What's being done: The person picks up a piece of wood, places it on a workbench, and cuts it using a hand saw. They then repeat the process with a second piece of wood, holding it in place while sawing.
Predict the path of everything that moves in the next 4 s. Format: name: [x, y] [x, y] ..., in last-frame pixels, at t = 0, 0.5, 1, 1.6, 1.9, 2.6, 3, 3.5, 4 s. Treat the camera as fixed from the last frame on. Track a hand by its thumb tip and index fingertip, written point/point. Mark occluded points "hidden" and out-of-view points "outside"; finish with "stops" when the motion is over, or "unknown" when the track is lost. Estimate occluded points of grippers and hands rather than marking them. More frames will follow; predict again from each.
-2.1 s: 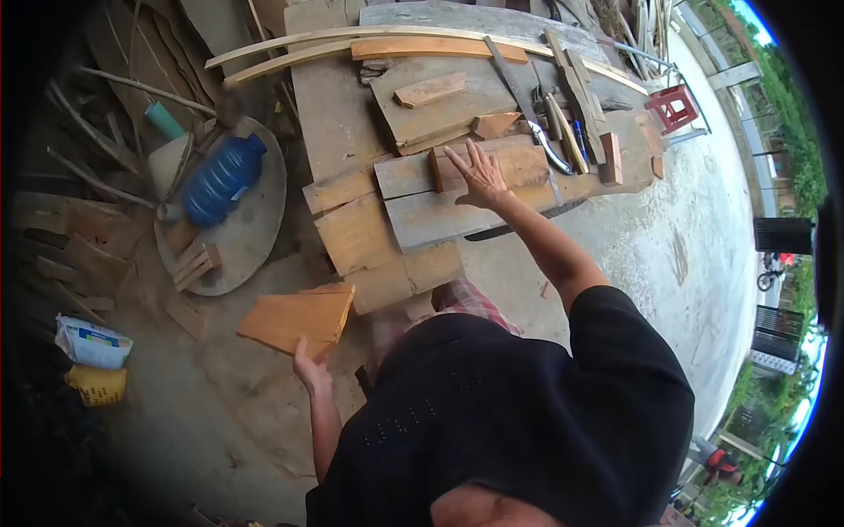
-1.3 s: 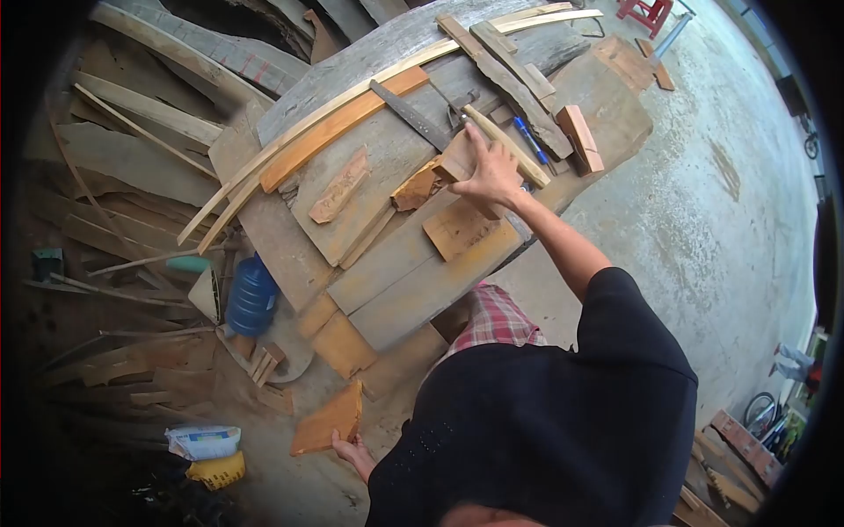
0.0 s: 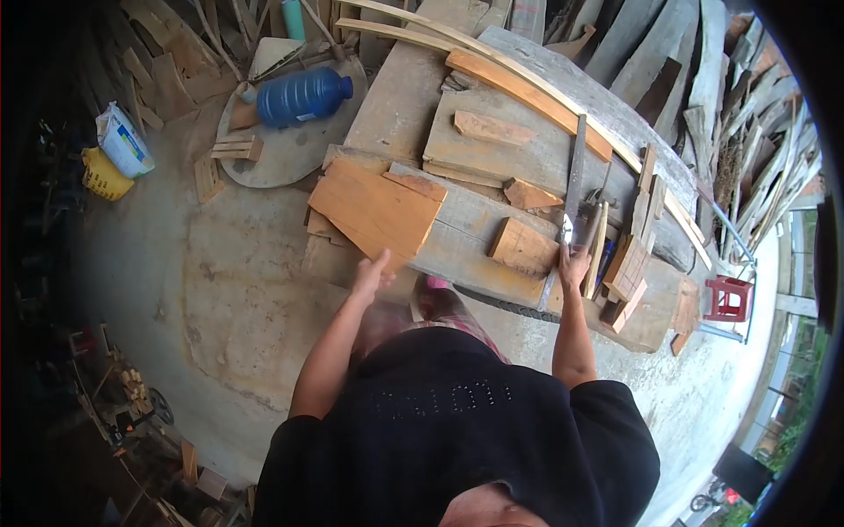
flat orange wooden board: [377, 211] [366, 190] [377, 181] [427, 134] [410, 149] [371, 172] [370, 173] [364, 167] [362, 164]
black-handled hand saw: [574, 195] [575, 198] [593, 195] [517, 191] [469, 171] [410, 180] [416, 196] [415, 188] [399, 171]
left hand: [387, 249]/[387, 259] [361, 226]/[359, 231] [354, 220]/[352, 212] [396, 161]/[393, 158] [383, 182]/[381, 180] [369, 197]/[350, 180] [385, 171]/[365, 155] [376, 161]/[356, 148] [372, 157]/[352, 144]
right hand: [563, 243]/[576, 247] [560, 258]/[574, 250] [567, 249]/[571, 259] [508, 265]/[513, 268] [477, 239]/[486, 237] [433, 246]/[441, 238] [445, 262]/[451, 249] [443, 254]/[451, 245] [431, 228]/[438, 224]

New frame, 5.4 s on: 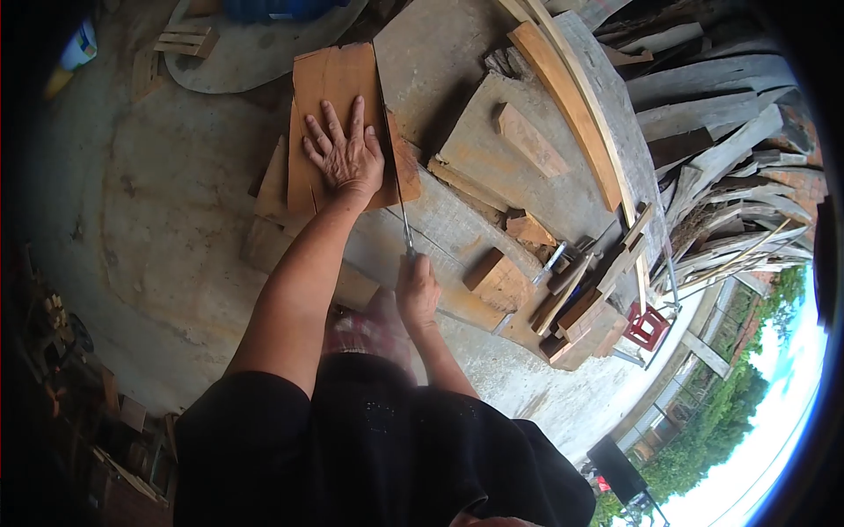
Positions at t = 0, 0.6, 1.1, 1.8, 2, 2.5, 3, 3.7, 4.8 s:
flat orange wooden board: [347, 129] [348, 131] [351, 132] [360, 130] [363, 137] [373, 154] stops
black-handled hand saw: [397, 171] [398, 173] [395, 157] [402, 159] [405, 202] [414, 180] [413, 225] [414, 243] [412, 224]
left hand: [369, 129]/[359, 97] [370, 128]/[360, 96] [372, 125]/[362, 92] [383, 127]/[379, 96] unknown
right hand: [403, 263]/[411, 266] [404, 260]/[413, 260] [403, 238]/[415, 244] [403, 247]/[413, 252] [406, 303]/[415, 306] [401, 263]/[411, 267] [409, 311]/[418, 315] [413, 332]/[422, 336] [411, 313]/[422, 315]

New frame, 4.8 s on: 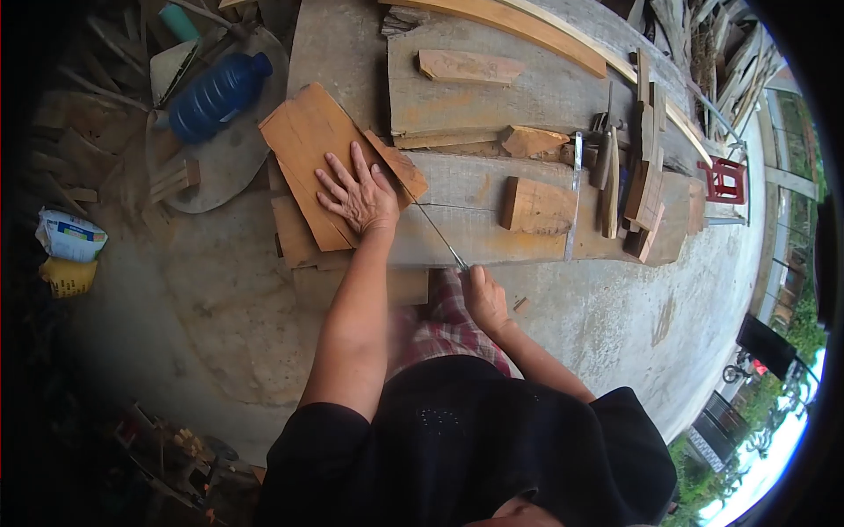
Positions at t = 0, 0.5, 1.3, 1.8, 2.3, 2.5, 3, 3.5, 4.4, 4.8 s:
flat orange wooden board: [336, 167] hidden hidden hidden [338, 169] [336, 169] [342, 178] [340, 173] [345, 172] [351, 229]
black-handled hand saw: [414, 202] [413, 203] [415, 206] [417, 207] [453, 250] [496, 297] [511, 220] [515, 195] [500, 162] [500, 186]
right hand: [460, 280]/[471, 276] [465, 281]/[474, 278] [466, 284]/[472, 276] [472, 292]/[476, 287] [499, 330]/[505, 327] [537, 370]/[544, 368] [540, 328]/[545, 326] [542, 299]/[547, 299] [531, 268]/[536, 273] [512, 302]/[520, 304]

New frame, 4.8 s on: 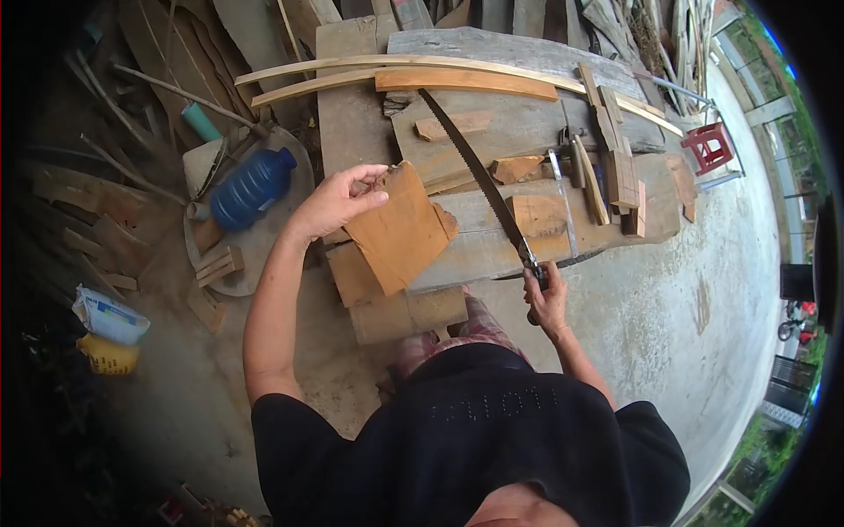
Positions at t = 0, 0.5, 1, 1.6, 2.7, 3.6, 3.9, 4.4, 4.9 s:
flat orange wooden board: [400, 228] [449, 246] [390, 284] [399, 265] hidden hidden [388, 269] stops
black-handled hand saw: [491, 192] [482, 213] [487, 249] [477, 254] [431, 218] [422, 212] [439, 225] [417, 208] [423, 213]
left hand: [386, 197]/[386, 172] [434, 283]/[429, 257] [374, 218]/[374, 216] [413, 212]/[406, 204] unknown
right hand: [526, 272]/[533, 275] [509, 302]/[516, 301] [507, 329]/[516, 329] [511, 325]/[519, 324] [480, 259]/[488, 255] [476, 256]/[484, 253] [493, 273]/[501, 270] [469, 254]/[477, 251] [477, 254]/[484, 252]

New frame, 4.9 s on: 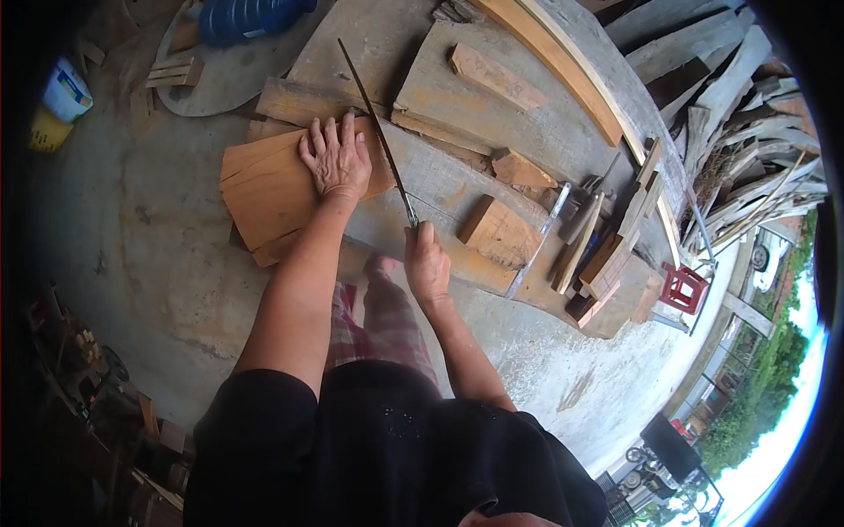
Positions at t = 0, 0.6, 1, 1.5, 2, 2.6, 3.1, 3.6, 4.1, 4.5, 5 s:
black-handled hand saw: [385, 146] [408, 208] [394, 174] [392, 151] [384, 126] [394, 150] [403, 186] [392, 151] [385, 129] [386, 135] [390, 146]
right hand: [410, 234]/[420, 238] [429, 291]/[440, 294] [418, 254]/[429, 256] [410, 238]/[422, 241] [400, 211]/[412, 216] [411, 247]/[422, 250] [414, 276]/[425, 278] [405, 241]/[417, 244] [401, 214]/[413, 219] [403, 225]/[415, 231] [408, 230]/[421, 234]

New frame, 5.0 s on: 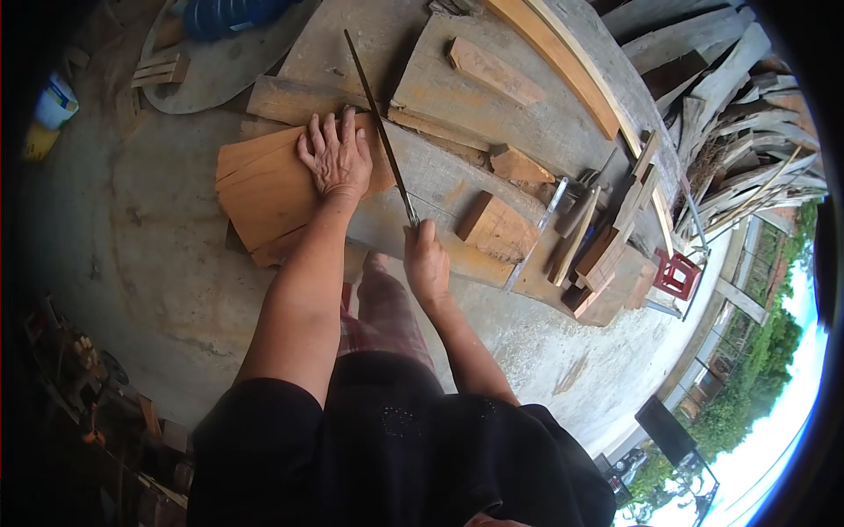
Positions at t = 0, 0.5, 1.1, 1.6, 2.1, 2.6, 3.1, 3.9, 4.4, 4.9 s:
flat orange wooden board: [301, 180] [298, 181] [299, 180] [299, 179] [299, 182] [295, 165] [289, 154] [277, 141] [276, 142] hidden
black-handled hand saw: [388, 145] [400, 184] [387, 149] [375, 115] [441, 282] [432, 187] [377, 117] [340, 76] [348, 86] [327, 61]
right hand: [408, 231]/[421, 234] [418, 276]/[431, 277] [406, 242]/[418, 242] [394, 193]/[408, 196] [455, 361]/[467, 361] [450, 285]/[460, 282] [401, 204]/[415, 205] [375, 143]/[388, 142] [388, 168]/[403, 165] [365, 129]/[379, 125]

